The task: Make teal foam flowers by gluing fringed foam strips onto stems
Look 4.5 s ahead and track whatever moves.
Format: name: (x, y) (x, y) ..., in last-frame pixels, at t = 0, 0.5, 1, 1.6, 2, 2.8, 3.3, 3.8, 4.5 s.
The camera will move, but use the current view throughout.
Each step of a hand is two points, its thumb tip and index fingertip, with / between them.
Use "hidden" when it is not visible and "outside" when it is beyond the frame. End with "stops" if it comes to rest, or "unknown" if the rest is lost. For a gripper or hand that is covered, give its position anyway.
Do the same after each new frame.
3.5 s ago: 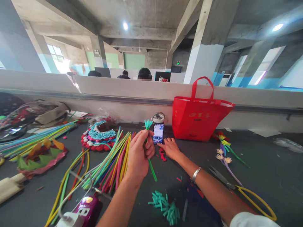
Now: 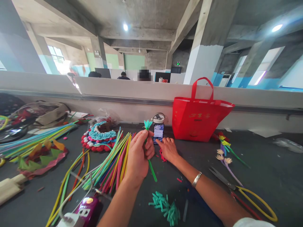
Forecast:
teal flower on green stem: (148, 144) (148, 144) (152, 146) (173, 158) (177, 155) (178, 155) (176, 154) (176, 153) (173, 154)
left hand: (150, 131)/(153, 136) (148, 131)/(153, 136) (152, 132)/(157, 138) (175, 144)/(178, 154) (180, 145)/(179, 158) (182, 147)/(180, 152) (181, 147)/(177, 155) (181, 147)/(178, 153) (177, 146)/(176, 152)
right hand: (160, 148)/(159, 142) (167, 156)/(160, 150) (169, 165)/(160, 157) (181, 152)/(173, 148) (181, 150)/(175, 146) (181, 146)/(178, 149) (180, 146)/(178, 147) (183, 146)/(181, 148) (214, 141)/(221, 154)

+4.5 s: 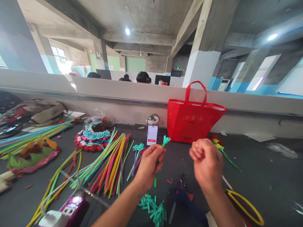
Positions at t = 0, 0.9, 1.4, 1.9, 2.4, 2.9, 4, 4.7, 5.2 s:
teal flower on green stem: (160, 154) (160, 152) (160, 153) (158, 153) (151, 172) (151, 174) (148, 178) (154, 181) (154, 180)
blue hot glue gun: (185, 198) (185, 198) (185, 198) (185, 198) (183, 192) (183, 196) (193, 177) (179, 187) (181, 187)
left hand: (164, 147)/(164, 153) (163, 146)/(163, 151) (166, 146)/(164, 150) (162, 144)/(162, 150) (157, 156)/(157, 161) (155, 158)/(156, 161) (151, 164)/(151, 167) (157, 168)/(157, 173) (158, 169)/(157, 174)
right hand: (199, 143)/(204, 156) (171, 147)/(171, 147) (171, 148)/(170, 151) (178, 147)/(177, 150) (184, 196)/(182, 185) (189, 206)/(183, 185) (185, 183)/(183, 175) (174, 195)/(173, 188) (174, 195)/(174, 190)

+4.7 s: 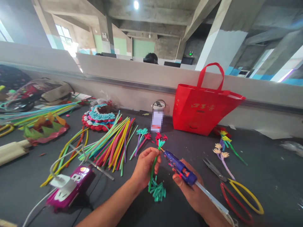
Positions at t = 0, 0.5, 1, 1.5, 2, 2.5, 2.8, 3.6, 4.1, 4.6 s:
teal flower on green stem: (155, 161) (156, 160) (156, 160) (156, 160) (156, 160) (156, 160) (156, 160) (152, 161) (144, 161) (143, 164)
blue hot glue gun: (181, 169) (182, 169) (183, 169) (182, 169) (182, 169) (182, 169) (182, 169) (181, 175) (183, 181) (179, 181)
left hand: (159, 150)/(159, 155) (160, 151)/(159, 155) (161, 151)/(160, 155) (161, 151)/(161, 155) (161, 151)/(161, 155) (161, 151)/(161, 156) (160, 151)/(160, 156) (156, 150)/(157, 154) (150, 151)/(149, 154) (150, 154)/(150, 158)
right hand: (174, 175)/(174, 169) (175, 175)/(175, 171) (175, 175)/(175, 172) (175, 174)/(176, 174) (175, 174)/(175, 172) (175, 174)/(176, 173) (175, 174)/(175, 174) (178, 171)/(178, 167) (186, 185)/(188, 181) (180, 179)/(178, 174)

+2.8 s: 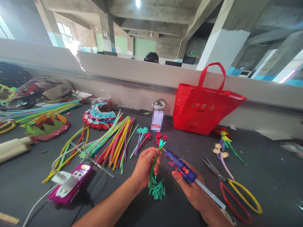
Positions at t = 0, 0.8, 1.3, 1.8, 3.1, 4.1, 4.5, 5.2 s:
teal flower on green stem: (156, 159) (152, 159) (143, 160) (143, 162) (145, 166) (147, 163) (143, 162) (142, 161)
blue hot glue gun: (182, 168) (178, 170) (182, 177) (179, 177) (175, 183) stops
left hand: (159, 150)/(160, 154) (156, 149)/(157, 152) (150, 150)/(149, 153) (150, 152)/(149, 156) (151, 155)/(151, 159) (150, 152)/(151, 155) (148, 151)/(148, 155) (147, 150)/(148, 153)
right hand: (174, 172)/(175, 173) (177, 170)/(177, 166) (185, 184)/(187, 179) (179, 177)/(178, 173) (163, 171)/(161, 172) (156, 159)/(156, 160) (153, 176)/(150, 177) (156, 170)/(151, 164)

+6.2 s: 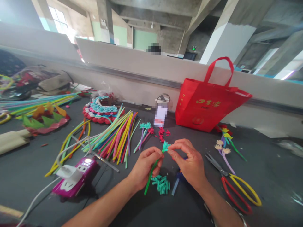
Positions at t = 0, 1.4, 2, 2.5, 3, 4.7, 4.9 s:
teal flower on green stem: (157, 163) (157, 163) (156, 162) (155, 160) (152, 158) (156, 158) (156, 157)
blue hot glue gun: (182, 177) (182, 177) (182, 177) (182, 177) (185, 172) (190, 179) (189, 169)
left hand: (163, 153)/(161, 157) (164, 155)/(161, 159) (163, 152)/(161, 157) (161, 150)/(161, 155) (157, 146)/(155, 153) (160, 151)/(158, 156) (160, 151)/(159, 157)
right hand: (170, 149)/(169, 150) (172, 149)/(171, 152) (172, 148)/(171, 141) (174, 151)/(172, 148) (187, 179)/(189, 166) (195, 198)/(182, 183) (191, 182)/(180, 171)

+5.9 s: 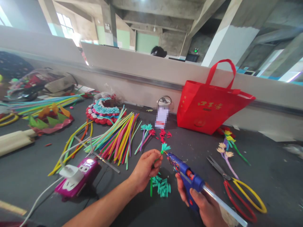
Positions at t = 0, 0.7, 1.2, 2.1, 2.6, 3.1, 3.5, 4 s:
teal flower on green stem: (158, 160) (158, 160) (158, 160) (158, 160) (157, 160) (152, 159) stops
blue hot glue gun: (187, 175) (186, 175) (186, 175) (186, 175) (194, 182) (186, 174) (183, 176) (187, 176)
left hand: (162, 154)/(161, 160) (162, 154)/(161, 160) (162, 154)/(161, 160) (162, 154)/(161, 160) (161, 153)/(160, 159) (156, 148)/(155, 154) stops
right hand: (188, 185)/(176, 180) (187, 185)/(176, 181) (188, 186)/(176, 181) (187, 184)/(178, 181) (196, 194)/(180, 186) (187, 181)/(187, 175) (185, 184)/(187, 178) (158, 168)/(155, 168)

